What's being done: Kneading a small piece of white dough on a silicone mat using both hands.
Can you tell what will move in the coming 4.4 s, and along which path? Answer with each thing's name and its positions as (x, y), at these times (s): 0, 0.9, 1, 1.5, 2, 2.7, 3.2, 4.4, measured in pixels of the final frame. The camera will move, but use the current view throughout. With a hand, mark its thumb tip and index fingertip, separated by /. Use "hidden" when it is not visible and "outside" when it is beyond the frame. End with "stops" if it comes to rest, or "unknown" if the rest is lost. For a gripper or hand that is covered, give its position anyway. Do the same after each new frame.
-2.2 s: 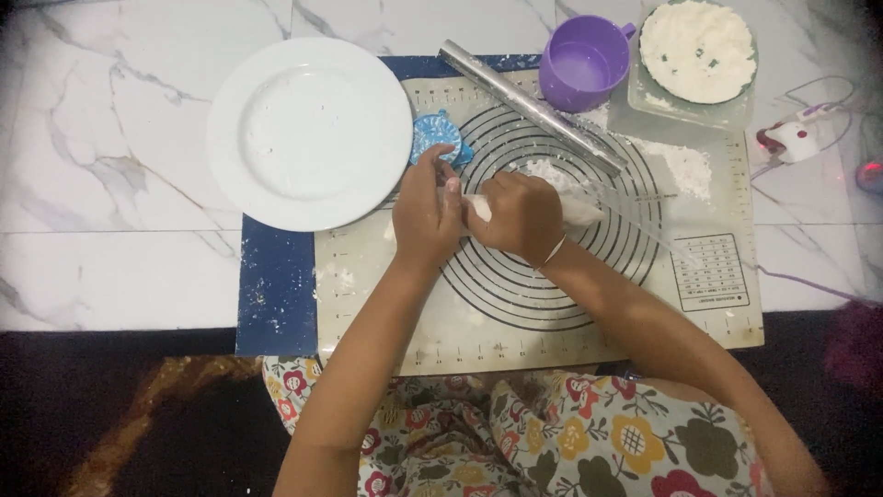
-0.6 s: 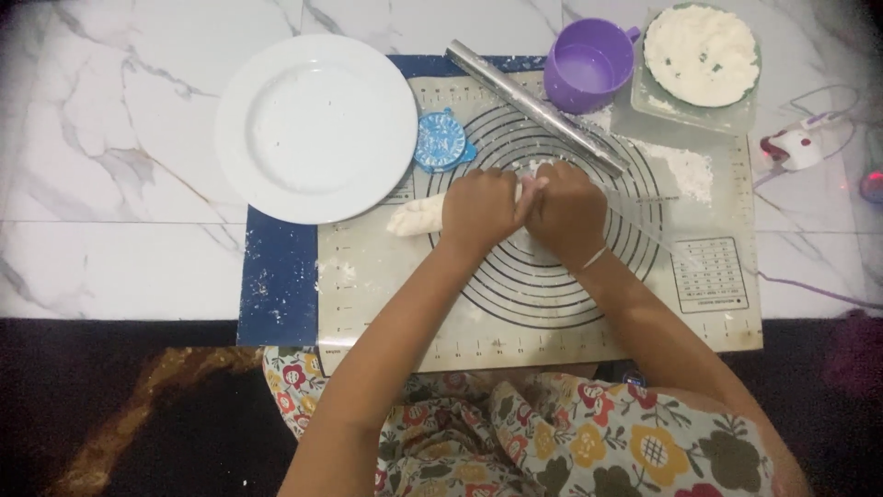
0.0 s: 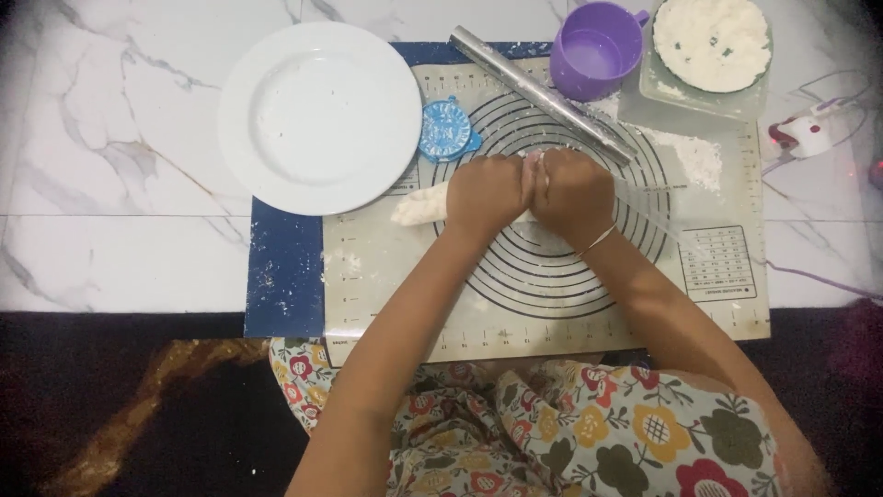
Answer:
left hand: (532, 162)/(511, 179) (533, 159)/(513, 173) (533, 165)/(513, 167) (495, 185)/(463, 172) (490, 169)/(464, 172) (468, 190)/(437, 178) (453, 173)/(434, 173) (458, 180)/(442, 154)
right hand: (538, 159)/(548, 176) (541, 156)/(550, 175) (540, 156)/(549, 176) (513, 167)/(537, 177) (517, 160)/(541, 174) (514, 163)/(538, 176) (511, 161)/(537, 175) (477, 195)/(488, 168)

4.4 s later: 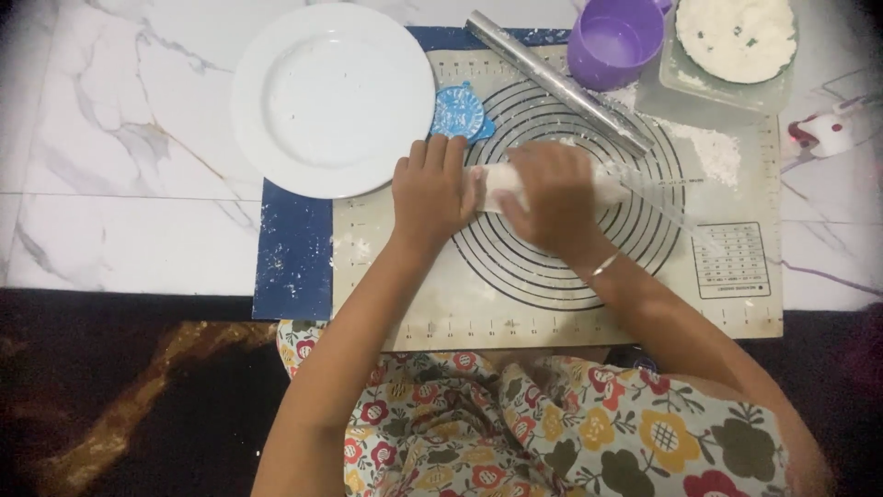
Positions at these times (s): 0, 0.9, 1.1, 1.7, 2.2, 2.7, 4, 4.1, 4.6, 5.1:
white dough: (502, 186) (502, 185) (500, 182) (517, 191) (517, 180) (515, 213) (510, 196) (511, 197) (511, 198) (504, 205)
left hand: (477, 168)/(460, 142) (488, 188)/(472, 154) (487, 183)/(470, 150) (529, 213)/(511, 159) (551, 170)/(514, 154) (541, 222)/(511, 175) (524, 177)/(498, 171) (523, 176)/(497, 172) (527, 174)/(500, 173) (496, 197)/(460, 157)
right hand: (495, 185)/(507, 157) (480, 177)/(491, 166) (480, 175)/(494, 168) (550, 178)/(569, 142) (520, 201)/(555, 142) (520, 221)/(536, 176) (505, 195)/(534, 180) (508, 195)/(536, 182) (505, 192)/(540, 193) (503, 215)/(541, 166)

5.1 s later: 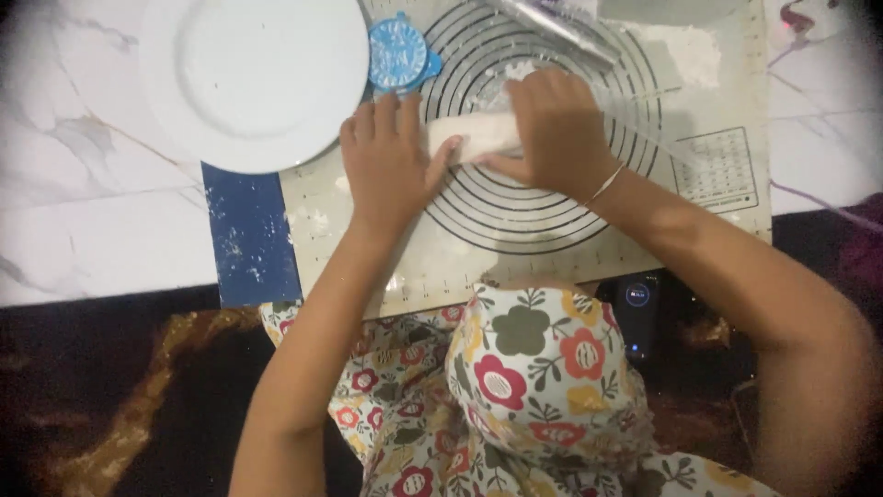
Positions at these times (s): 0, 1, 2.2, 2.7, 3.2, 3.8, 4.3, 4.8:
white dough: (472, 138) (465, 125) (465, 131) (472, 132) (479, 132) (479, 128) (489, 137) (492, 134)
left hand: (459, 130)/(413, 90) (417, 108)/(404, 115) (381, 179)/(364, 135) (396, 182)/(379, 145) (404, 188)/(388, 152) (419, 190)/(390, 153) (421, 257)/(417, 191) (469, 268)/(469, 123)
right hand: (475, 151)/(508, 87) (469, 130)/(512, 100) (525, 150)/(529, 95) (557, 144)/(554, 101) (556, 148)/(550, 109) (548, 147)/(557, 105) stops

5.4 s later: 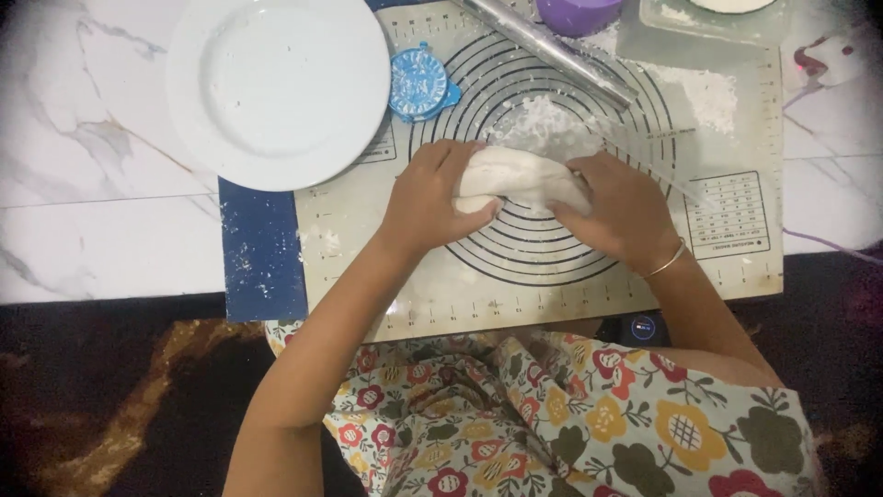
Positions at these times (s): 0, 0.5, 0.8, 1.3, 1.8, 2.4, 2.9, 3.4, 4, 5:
left hand: (503, 207)/(480, 143) (495, 225)/(472, 143) (496, 221)/(472, 141) (520, 257)/(472, 144) (514, 236)/(476, 139) (524, 228)/(479, 134) (521, 226)/(486, 137) (521, 227)/(486, 138) (526, 219)/(491, 135) (538, 226)/(509, 131)
right hand: (547, 204)/(571, 168) (536, 200)/(566, 175) (529, 200)/(560, 186) (513, 225)/(559, 174) (478, 244)/(502, 129) (494, 252)/(497, 135) (495, 237)/(506, 141) (494, 229)/(507, 142) (490, 224)/(513, 142) (541, 241)/(557, 166)

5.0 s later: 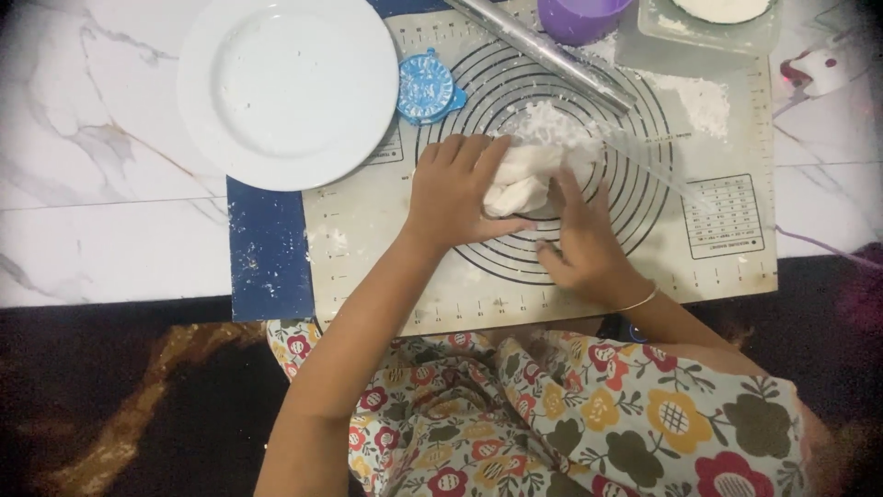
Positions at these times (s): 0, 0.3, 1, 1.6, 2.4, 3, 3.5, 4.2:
white dough: (510, 179) (508, 177) (488, 176) (494, 173) (499, 174) (500, 172) (499, 177) (489, 180)
left hand: (539, 227)/(511, 135) (534, 223)/(509, 133) (446, 159)/(426, 91) (510, 181)/(478, 141) (482, 135)/(478, 151) (485, 142)/(474, 148) (490, 149)/(472, 150) (487, 155)/(479, 155)
right hand: (541, 243)/(557, 170) (514, 240)/(535, 177) (496, 214)/(532, 137) (486, 203)/(503, 138) (504, 165)/(512, 148) (505, 164)/(512, 147) (507, 167)/(513, 140) (483, 165)/(487, 141)

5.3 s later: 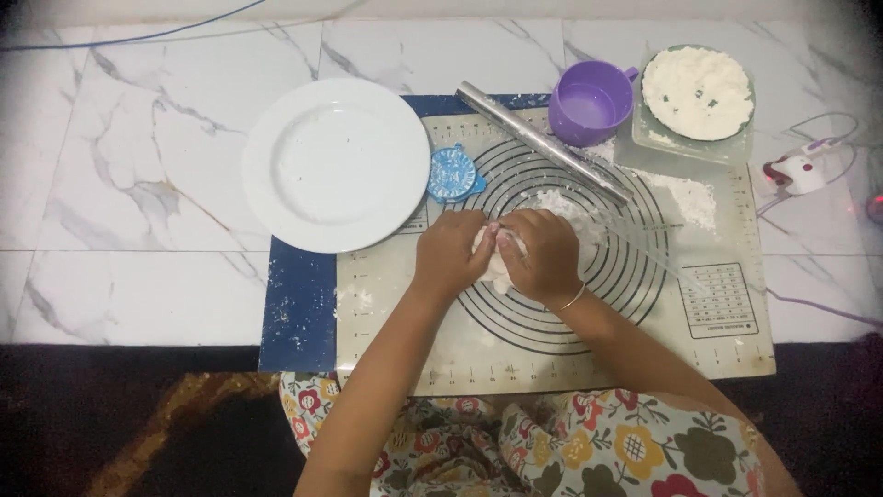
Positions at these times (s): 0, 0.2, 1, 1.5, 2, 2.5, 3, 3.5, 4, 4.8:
left hand: (493, 223)/(486, 225) (495, 223)/(486, 223) (506, 235)/(486, 220) (499, 227)/(484, 225) (493, 218)/(486, 228) (493, 217)/(485, 227) (495, 224)/(483, 226) (464, 219)/(464, 221) (461, 216)/(464, 220) (466, 217)/(464, 227)
right hand: (497, 233)/(498, 224) (500, 231)/(500, 223) (499, 234)/(514, 224) (501, 238)/(517, 233) (504, 231)/(518, 234) (505, 228)/(519, 237) (506, 228)/(515, 233) stops

